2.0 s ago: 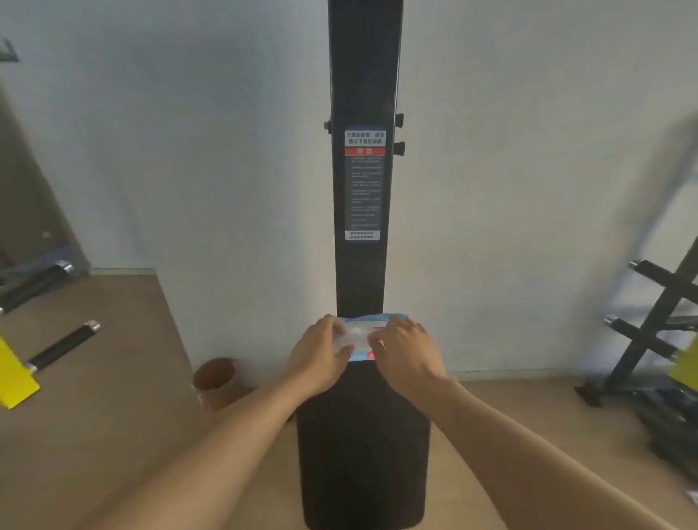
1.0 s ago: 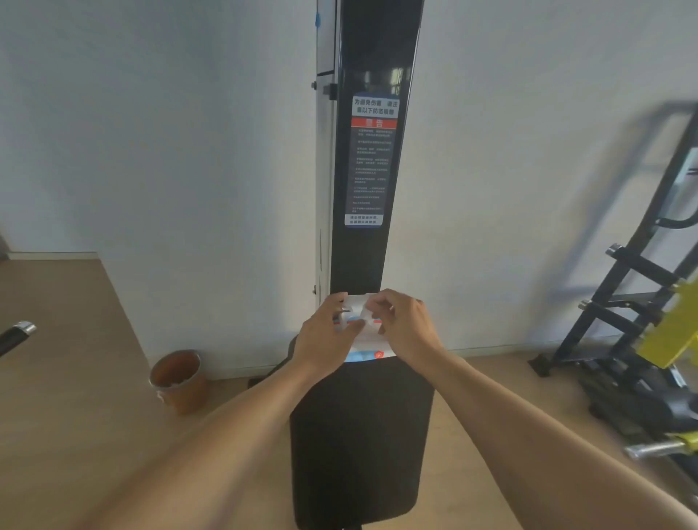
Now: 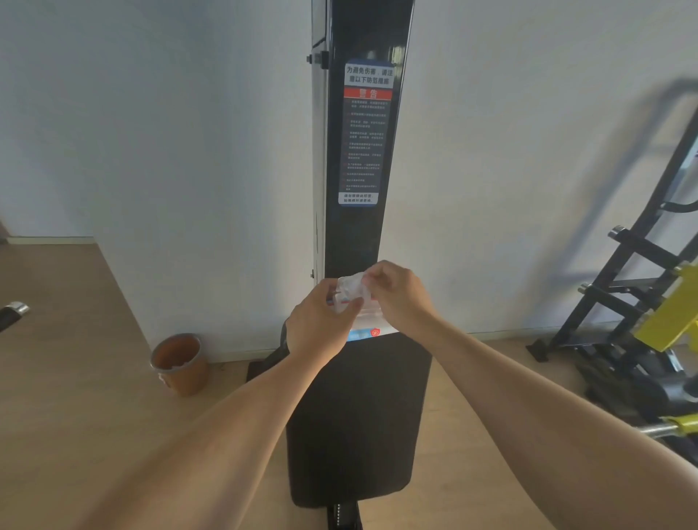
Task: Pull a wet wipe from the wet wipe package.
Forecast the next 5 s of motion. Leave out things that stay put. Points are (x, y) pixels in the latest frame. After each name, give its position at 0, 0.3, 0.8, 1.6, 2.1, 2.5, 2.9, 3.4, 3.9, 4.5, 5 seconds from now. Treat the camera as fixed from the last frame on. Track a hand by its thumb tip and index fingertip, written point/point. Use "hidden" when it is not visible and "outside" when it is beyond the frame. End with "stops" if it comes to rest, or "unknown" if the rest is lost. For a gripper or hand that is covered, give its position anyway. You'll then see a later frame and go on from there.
white wet wipe: (352, 287) (367, 283) (374, 264) (379, 287) (370, 282) (367, 232) (387, 278) (384, 292) (432, 304) (468, 342) (510, 427)
left hand: (358, 292)/(342, 285) (355, 297)/(344, 287) (354, 297)/(343, 286) (359, 300)/(346, 288) (360, 298)/(344, 286) (360, 301)/(346, 290) (354, 306)/(355, 296) (355, 309)/(353, 295) (361, 305)/(354, 284) (369, 306)/(356, 302) (521, 424)/(504, 425)
right hand: (370, 277)/(363, 283) (389, 263)/(378, 267) (407, 235)/(398, 236) (370, 309)/(374, 277) (393, 257)/(372, 255) (383, 205)/(395, 210) (373, 292)/(397, 287) (368, 305)/(388, 300) (425, 277)/(429, 287) (478, 310)/(468, 325) (528, 406)/(513, 414)

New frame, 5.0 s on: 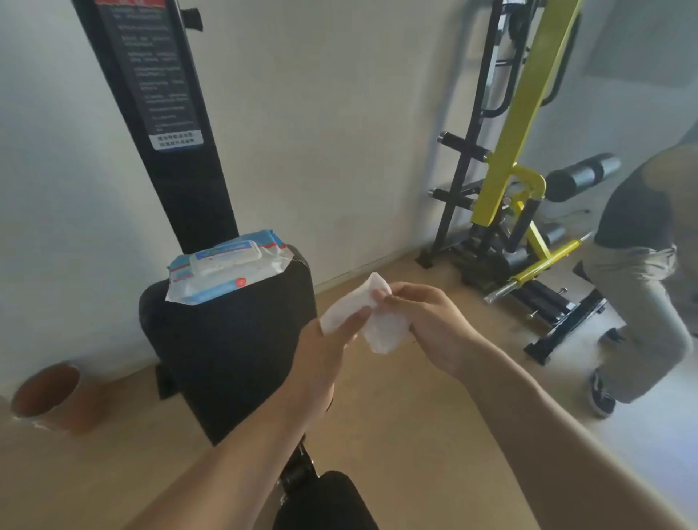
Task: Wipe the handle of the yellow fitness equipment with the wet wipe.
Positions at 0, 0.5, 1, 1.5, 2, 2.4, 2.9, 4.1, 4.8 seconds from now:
white wet wipe: (369, 313) (500, 352) (538, 336) (511, 276) (543, 215) (534, 215) (527, 218) (535, 199) (526, 219)
left hand: (372, 306)/(369, 315) (470, 310)/(477, 320) (521, 326)/(492, 309) (503, 266)/(496, 267) (518, 218)/(518, 210) (533, 212)/(525, 209) (546, 183)/(538, 170) (543, 193)/(528, 175) (543, 192)/(529, 174)
right hand: (375, 290)/(370, 302) (510, 346)/(510, 353) (548, 313)/(538, 300) (517, 270)/(522, 274) (561, 196)/(545, 203) (533, 212)/(527, 205) (525, 217)/(518, 216) (534, 204)/(536, 210) (526, 218)/(522, 217)

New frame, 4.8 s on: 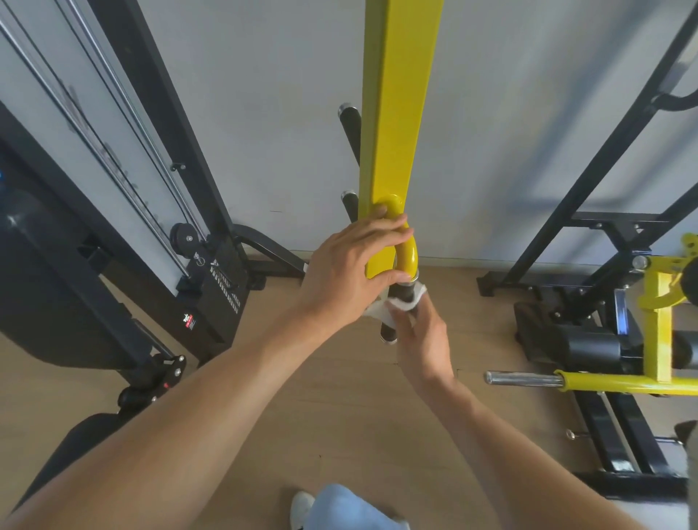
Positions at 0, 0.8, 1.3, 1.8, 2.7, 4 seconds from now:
white wet wipe: (397, 304) (420, 285) (427, 280) (414, 307) (425, 282) (347, 344)
left hand: (407, 273)/(405, 229) (415, 270)/(412, 226) (389, 247)/(422, 217) (382, 256)/(418, 218) (384, 257)/(424, 215) (394, 252)/(405, 218)
right hand: (395, 302)/(393, 297) (396, 283)/(401, 274) (406, 276)/(414, 268) (403, 307)/(416, 287) (406, 276)/(416, 280) (347, 319)/(358, 340)

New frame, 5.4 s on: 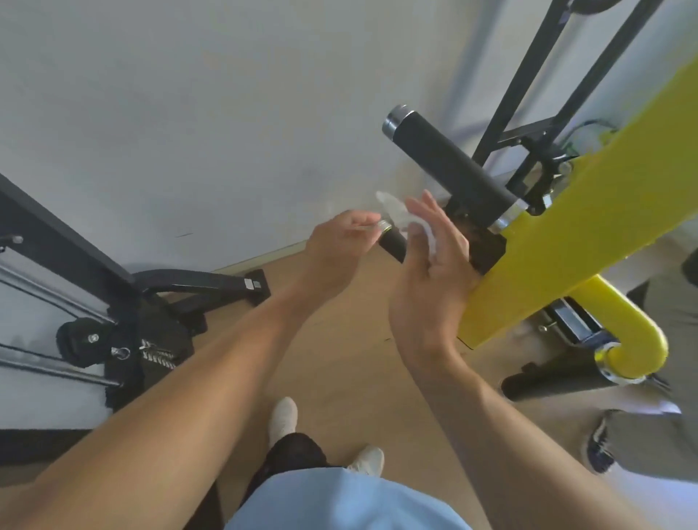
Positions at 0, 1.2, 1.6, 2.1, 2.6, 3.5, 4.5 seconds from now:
white wet wipe: (407, 220) (411, 253) (406, 251) (395, 244) (397, 249) (392, 244) (438, 76)
left hand: (377, 227)/(377, 225) (399, 217)/(401, 222) (408, 216)/(408, 217) (404, 222)/(406, 224) (403, 229)/(405, 231) (399, 223)/(402, 225) (384, 97)/(402, 108)
right hand: (420, 223)/(410, 200) (429, 246)/(430, 252) (392, 253)/(414, 216) (394, 243)/(398, 237) (399, 259)/(410, 253) (389, 254)/(403, 250) (474, 93)/(451, 66)

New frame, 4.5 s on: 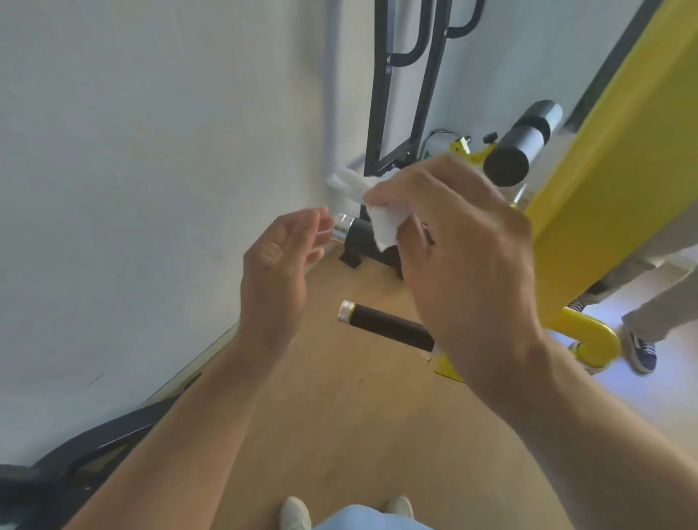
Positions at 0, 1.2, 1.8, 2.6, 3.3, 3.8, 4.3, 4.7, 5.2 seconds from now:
white wet wipe: (373, 203) (373, 248) (366, 252) (356, 244) (361, 212) (367, 219) (364, 213) (348, 244) (373, 235)
left hand: (315, 214)/(331, 214) (346, 222)/(354, 213) (340, 220)/(349, 212) (349, 226)/(359, 210) (320, 206)/(338, 184) (337, 209)/(336, 245) (317, 194)/(329, 230) (345, 223)/(345, 232) (361, 228)/(347, 258)
right hand: (408, 209)/(382, 195) (382, 264)/(383, 223) (340, 243)/(359, 227) (402, 254)/(399, 255) (374, 227)/(377, 205) (351, 219)/(369, 199) (428, 168)/(381, 195) (386, 192)/(344, 230) (402, 170)/(402, 153)

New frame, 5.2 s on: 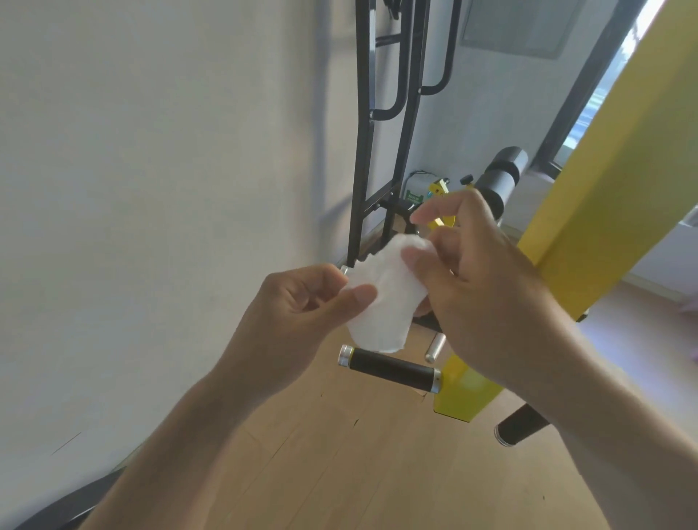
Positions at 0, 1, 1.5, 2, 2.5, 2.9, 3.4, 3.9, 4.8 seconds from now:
white wet wipe: (386, 293) (379, 227) (365, 296) (370, 286) (380, 284) (399, 297) (364, 287) (368, 284) (390, 296)
left hand: (378, 290)/(362, 313) (366, 233)/(378, 232) (339, 262)/(347, 250) (357, 277)/(363, 264) (378, 291)/(370, 270) (357, 281)/(365, 267) (348, 276)/(354, 260) (360, 276)/(370, 262) (359, 274)/(368, 262)
right hand: (409, 236)/(408, 223) (386, 244)/(394, 247) (344, 295)/(375, 248) (374, 296)/(402, 297) (368, 332)/(399, 235) (378, 312)/(402, 290) (355, 296)/(364, 273) (388, 297)/(402, 298) (412, 297)/(420, 289)

